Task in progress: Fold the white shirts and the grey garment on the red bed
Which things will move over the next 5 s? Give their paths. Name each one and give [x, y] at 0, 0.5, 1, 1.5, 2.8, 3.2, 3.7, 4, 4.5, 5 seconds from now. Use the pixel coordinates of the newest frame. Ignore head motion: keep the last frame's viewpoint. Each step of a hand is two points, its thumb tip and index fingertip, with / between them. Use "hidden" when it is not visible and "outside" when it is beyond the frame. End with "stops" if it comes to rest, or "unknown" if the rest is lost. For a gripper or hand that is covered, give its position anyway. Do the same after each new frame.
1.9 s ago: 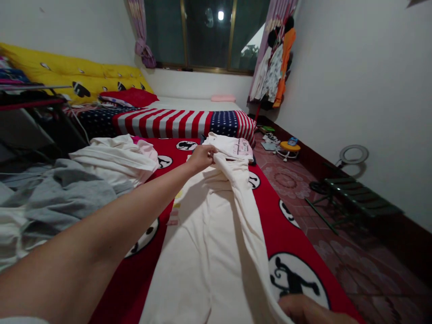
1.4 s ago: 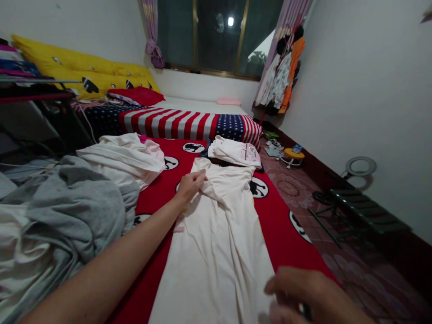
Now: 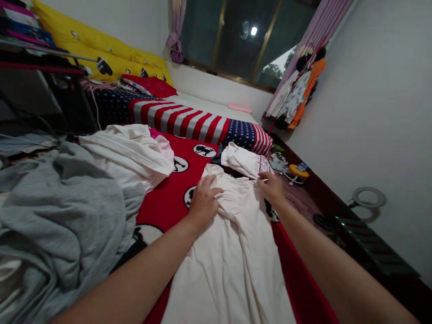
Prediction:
white shirt with yellow and pink lettering: [228, 241] [229, 244] [226, 251] [222, 285] [246, 270] [239, 253] [232, 270] [221, 264] [222, 263] [228, 273]
left hand: [212, 200]/[224, 193] [217, 202]/[224, 190] [212, 198]/[218, 192] [203, 205]/[211, 201] [218, 246]/[206, 251] [207, 265]/[206, 243] [205, 217]/[195, 219] [211, 209]/[211, 205] [211, 211]/[215, 208] [226, 220]/[222, 216]
right hand: [258, 181]/[257, 176] [267, 188]/[269, 191] [233, 201]/[233, 187] [248, 275]/[237, 248] [284, 251]/[265, 246] [279, 275]/[272, 247] [266, 221]/[264, 226] [222, 202]/[217, 192] [232, 203]/[228, 202] [247, 205]/[242, 207]

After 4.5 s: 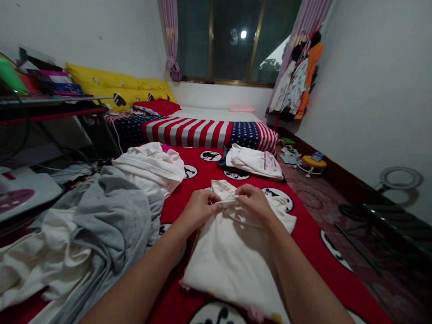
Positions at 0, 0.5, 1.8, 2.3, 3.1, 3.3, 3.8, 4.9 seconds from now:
white shirt with yellow and pink lettering: [235, 250] [236, 250] [238, 251] [237, 246] [231, 242] [232, 242] [233, 244] [238, 243]
left hand: [220, 206]/[224, 204] [230, 209]/[228, 208] [271, 223]/[277, 207] [266, 194]/[263, 195] [235, 192]/[238, 187] [230, 197]/[231, 196] [230, 198]/[230, 196] [242, 222]/[239, 200]
right hand: [238, 198]/[235, 198] [248, 196]/[244, 199] [287, 211]/[286, 211] [275, 200]/[281, 201] [279, 204]/[282, 209] [274, 205]/[278, 209] [274, 201]/[278, 198] [255, 205]/[259, 194]

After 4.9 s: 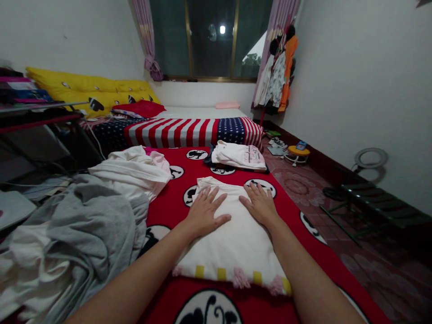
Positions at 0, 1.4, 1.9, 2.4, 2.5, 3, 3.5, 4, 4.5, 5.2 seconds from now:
white shirt with yellow and pink lettering: [232, 236] hidden [254, 137] [242, 155] stops
grey garment: [98, 227] [98, 227] [98, 227] [98, 227] [98, 227] [98, 227] [98, 227] [98, 242] [134, 190] [205, 214]
left hand: [228, 214]/[225, 194] [192, 188]/[196, 185] [195, 193]/[198, 189] [194, 193]/[199, 192] [194, 193]/[199, 192] [193, 194]/[198, 192] [194, 213]/[198, 204] [78, 251]/[90, 238] [86, 103]/[86, 99] [196, 212]/[194, 195]

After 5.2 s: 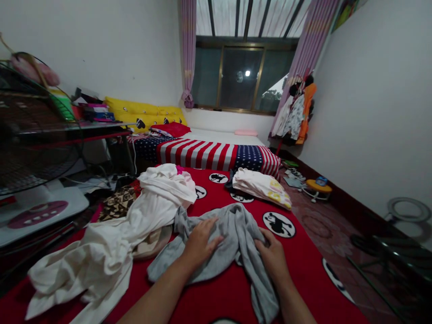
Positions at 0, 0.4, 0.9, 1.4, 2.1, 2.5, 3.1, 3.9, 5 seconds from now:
grey garment: [226, 238] [216, 283] [219, 277] [232, 224] [231, 226] [228, 224] [231, 225] [214, 218] [223, 231]
left hand: [220, 235]/[218, 218] [200, 208]/[203, 207] [201, 223]/[201, 219] [172, 197]/[167, 194] [184, 202]/[185, 196] [213, 231]/[216, 215] [219, 239]/[227, 224] [166, 188]/[167, 188] [201, 218]/[201, 222]
right hand: [253, 237]/[254, 228] [249, 257]/[238, 248] [235, 256]/[236, 255] [296, 231]/[305, 227] [246, 244]/[244, 239] [266, 234]/[264, 228] [259, 239]/[258, 239] [279, 234]/[275, 230] [258, 229]/[256, 221]

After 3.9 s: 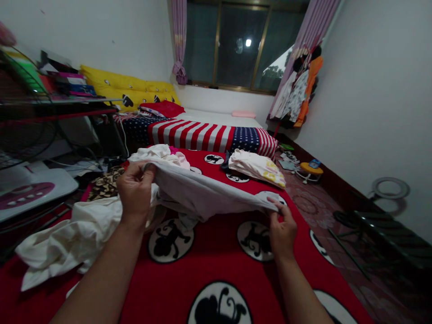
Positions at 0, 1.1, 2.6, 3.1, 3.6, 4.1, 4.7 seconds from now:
grey garment: [209, 196] [218, 208] [228, 237] [229, 250] [234, 217] [218, 219] [218, 186]
left hand: [156, 164]/[157, 165] [194, 194]/[194, 198] unknown
right hand: [273, 210]/[269, 207] [253, 205]/[251, 199] [267, 206]/[269, 201] [252, 221]/[256, 202] [266, 206]/[271, 198] [244, 242]/[243, 217] unknown

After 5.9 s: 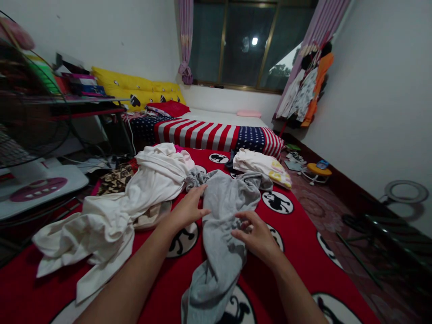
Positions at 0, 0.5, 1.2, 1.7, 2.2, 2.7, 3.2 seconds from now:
grey garment: [224, 225] [214, 230] [216, 252] [214, 256] [219, 254] [218, 248] [215, 210]
left hand: [209, 211]/[209, 188] [194, 270]/[198, 265] [203, 206]/[199, 198] [196, 212]/[198, 202] [186, 189]/[184, 179] [196, 193]/[193, 194] [197, 174]/[197, 159]
right hand: [234, 231]/[236, 218] [266, 217]/[265, 219] [284, 214]/[279, 216] [259, 221]/[262, 225] [301, 212]/[311, 203] [279, 211]/[279, 209] [262, 191]/[265, 182]

